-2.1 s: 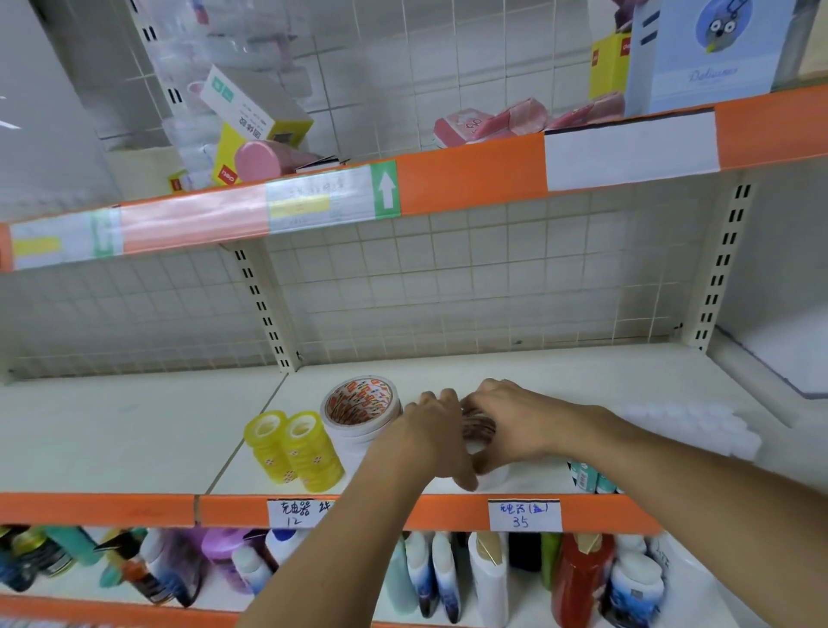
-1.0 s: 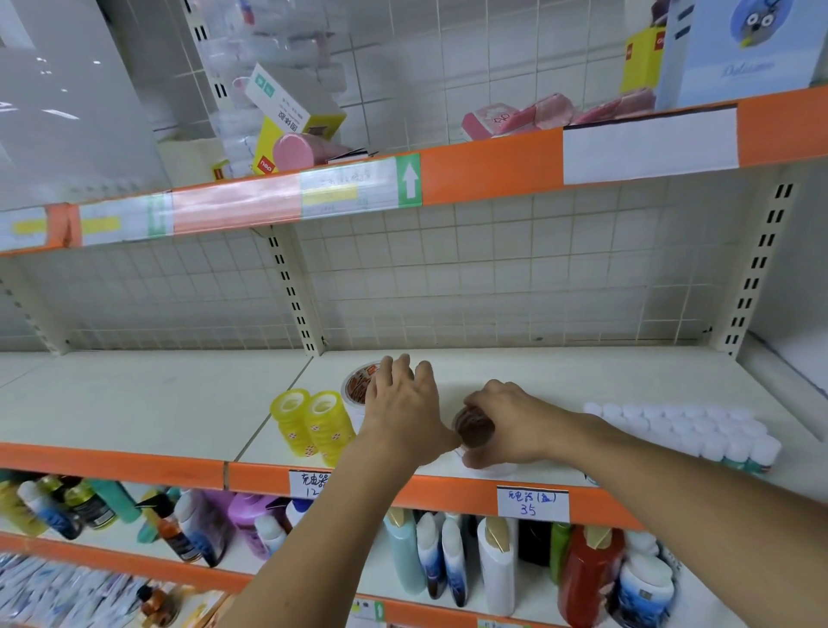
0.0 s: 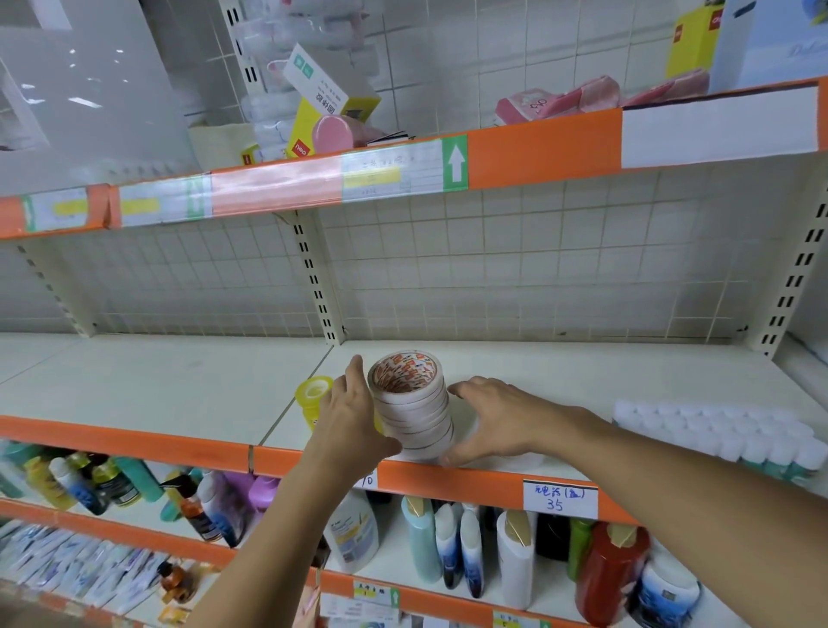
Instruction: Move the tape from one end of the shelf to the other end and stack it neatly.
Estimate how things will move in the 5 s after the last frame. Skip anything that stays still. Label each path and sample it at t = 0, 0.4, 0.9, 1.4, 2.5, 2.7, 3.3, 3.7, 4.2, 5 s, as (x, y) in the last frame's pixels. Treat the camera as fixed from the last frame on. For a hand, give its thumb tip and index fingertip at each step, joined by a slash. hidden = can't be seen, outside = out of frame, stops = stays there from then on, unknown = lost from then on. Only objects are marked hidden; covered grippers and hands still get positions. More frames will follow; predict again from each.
left hand: (400, 444)/(356, 354) (397, 442)/(361, 366) (391, 436)/(370, 372) (349, 393)/(351, 378) (353, 413)/(348, 392) (351, 412)/(348, 390) (352, 411)/(345, 373) (362, 453)/(371, 438) (408, 470)/(407, 435) (410, 478)/(399, 433)
right hand: (439, 461)/(450, 393) (422, 457)/(431, 395) (417, 450)/(435, 397) (416, 451)/(435, 400) (415, 450)/(432, 391) (415, 450)/(435, 390) (413, 449)/(429, 397) (415, 458)/(431, 397) (433, 465)/(450, 421) (422, 460)/(453, 419)

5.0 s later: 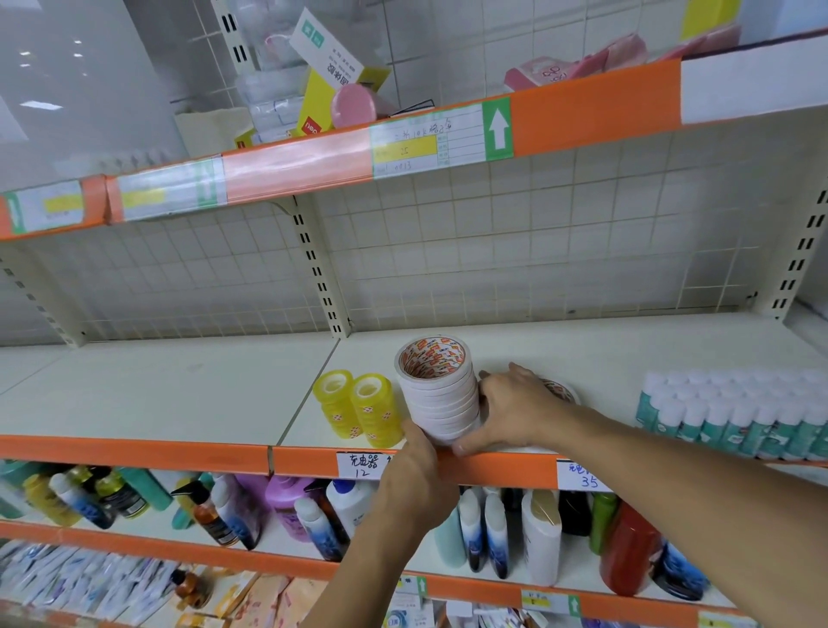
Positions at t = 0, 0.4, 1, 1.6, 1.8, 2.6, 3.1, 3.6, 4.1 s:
left hand: (442, 466)/(425, 422) (443, 467)/(428, 419) (432, 476)/(418, 447) (264, 456)/(229, 448) (172, 467)/(136, 475) outside outside outside outside
right hand: (452, 448)/(477, 404) (451, 443)/(479, 406) (464, 431)/(482, 343) (272, 446)/(304, 383) (186, 459)/(225, 411) outside outside outside outside

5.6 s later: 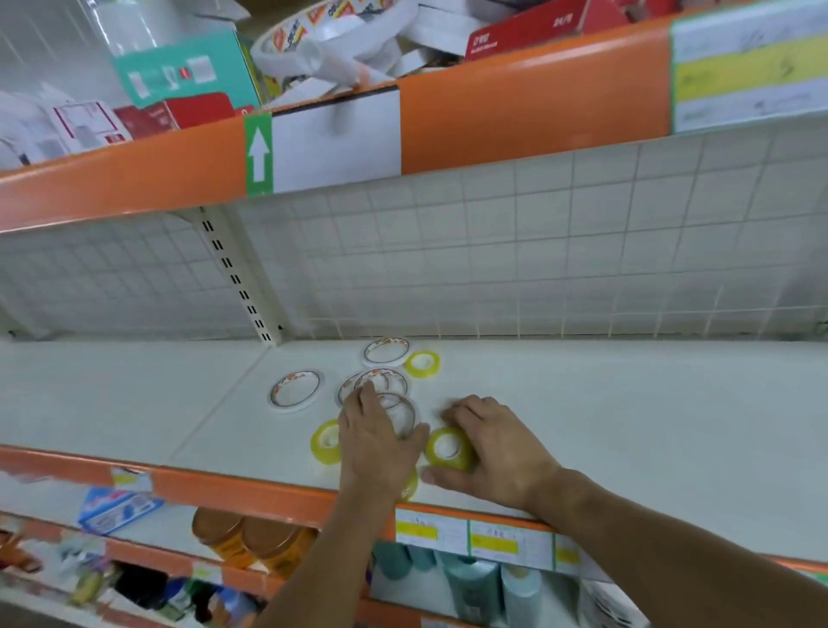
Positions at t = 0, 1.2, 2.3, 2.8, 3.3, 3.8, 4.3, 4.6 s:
white double-sided tape roll: (393, 414) (493, 418) outside outside hidden hidden hidden hidden
small yellow tape roll: (449, 448) (464, 448) outside outside hidden hidden hidden hidden
left hand: (426, 422)/(365, 377) (487, 452)/(455, 405) outside outside unknown
right hand: (423, 473)/(440, 414) (485, 459)/(475, 388) outside outside unknown

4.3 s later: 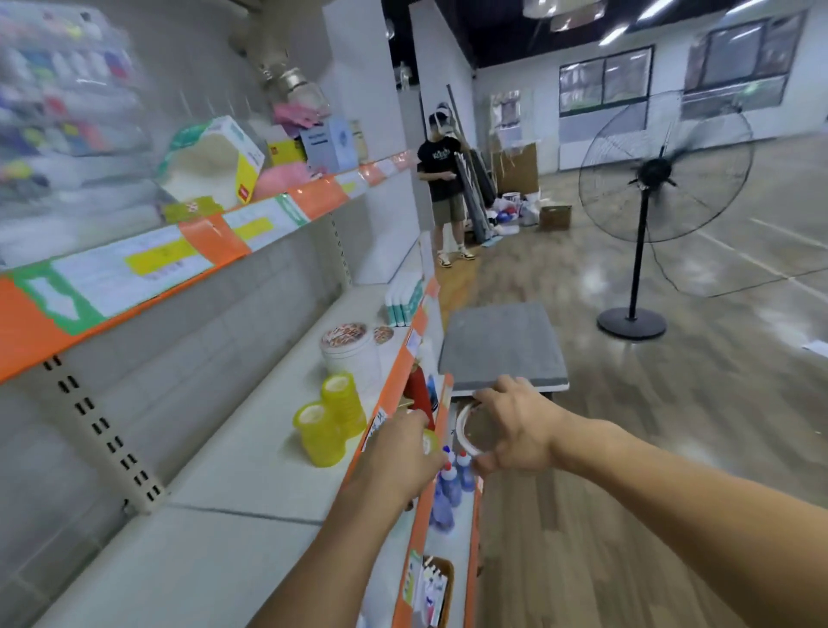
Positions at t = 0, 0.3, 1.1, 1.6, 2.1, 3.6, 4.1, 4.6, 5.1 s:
white double-sided tape roll: (477, 429) (475, 365) (401, 326) (364, 340) stops
small yellow tape roll: (427, 443) (444, 378) (410, 341) (407, 340) (408, 346) (354, 363) (325, 390) (321, 397) (317, 401)
left hand: (446, 447)/(428, 421) (462, 376)/(442, 364) (420, 339)/(403, 337) (415, 336)/(393, 337) (414, 341)/(391, 342) (365, 357)/(326, 355) (338, 388)/(299, 381) (334, 393)/(298, 387) (329, 394)/(293, 393)
right hand: (469, 467)/(477, 406) (471, 381)/(470, 341) (414, 331)/(391, 298) (389, 336)/(354, 316) (388, 343)/(352, 329) (382, 329)/(347, 311) (384, 328)/(349, 311) (383, 327)/(351, 312) (385, 331)/(354, 316)

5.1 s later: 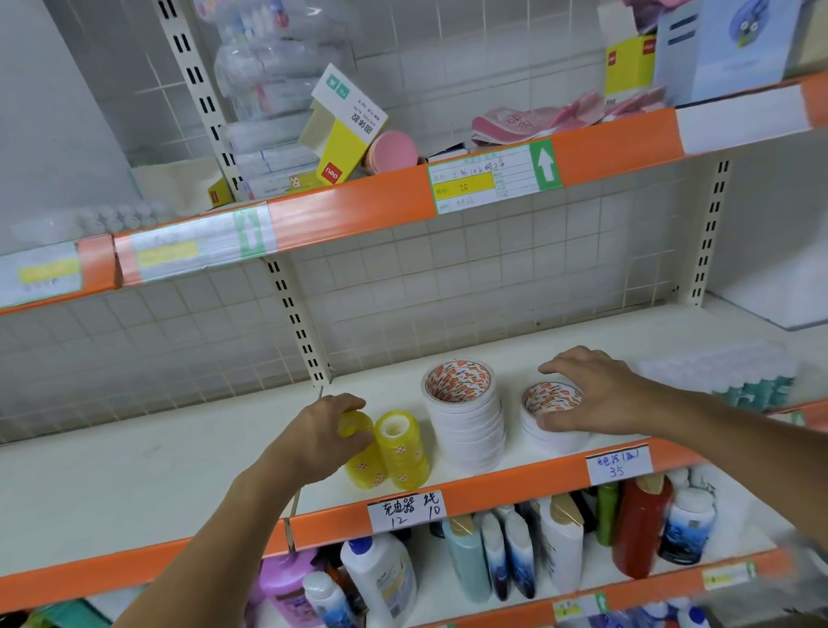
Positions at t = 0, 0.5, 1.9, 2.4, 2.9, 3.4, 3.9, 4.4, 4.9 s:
left hand: (371, 430)/(363, 397) (366, 447)/(369, 399) (378, 442)/(340, 405) (240, 532)/(214, 512) outside outside outside outside outside
right hand: (537, 418)/(535, 362) (543, 420)/(542, 368) (433, 416)/(435, 373) (304, 528)/(304, 455) outside/(43, 551) outside outside outside outside

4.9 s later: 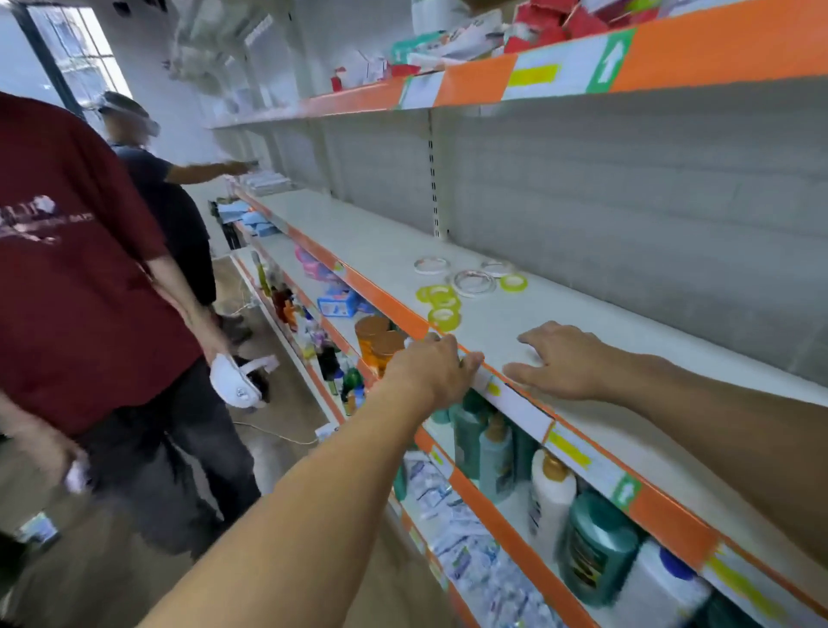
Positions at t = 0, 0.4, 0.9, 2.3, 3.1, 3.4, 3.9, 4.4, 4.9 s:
white double-sided tape roll: (475, 281) (475, 281) (475, 281) (511, 298) (517, 297) (523, 308) (552, 330) (661, 397) outside
small yellow tape roll: (514, 282) (514, 282) (514, 282) (514, 282) (519, 288) (513, 290) (523, 295) (621, 354) outside
left hand: (478, 351)/(447, 344) (471, 296)/(448, 293) (489, 293)/(480, 254) (518, 286)/(530, 266) (515, 289)/(527, 280) (510, 297)/(527, 283) (526, 308)/(534, 291) (613, 373)/(648, 350) outside
right hand: (502, 365)/(520, 338) (497, 316)/(519, 303) (492, 293)/(513, 280) (489, 309)/(541, 283) (488, 301)/(547, 288) (495, 310)/(551, 312) (524, 333)/(593, 335) (627, 400)/(727, 422) outside

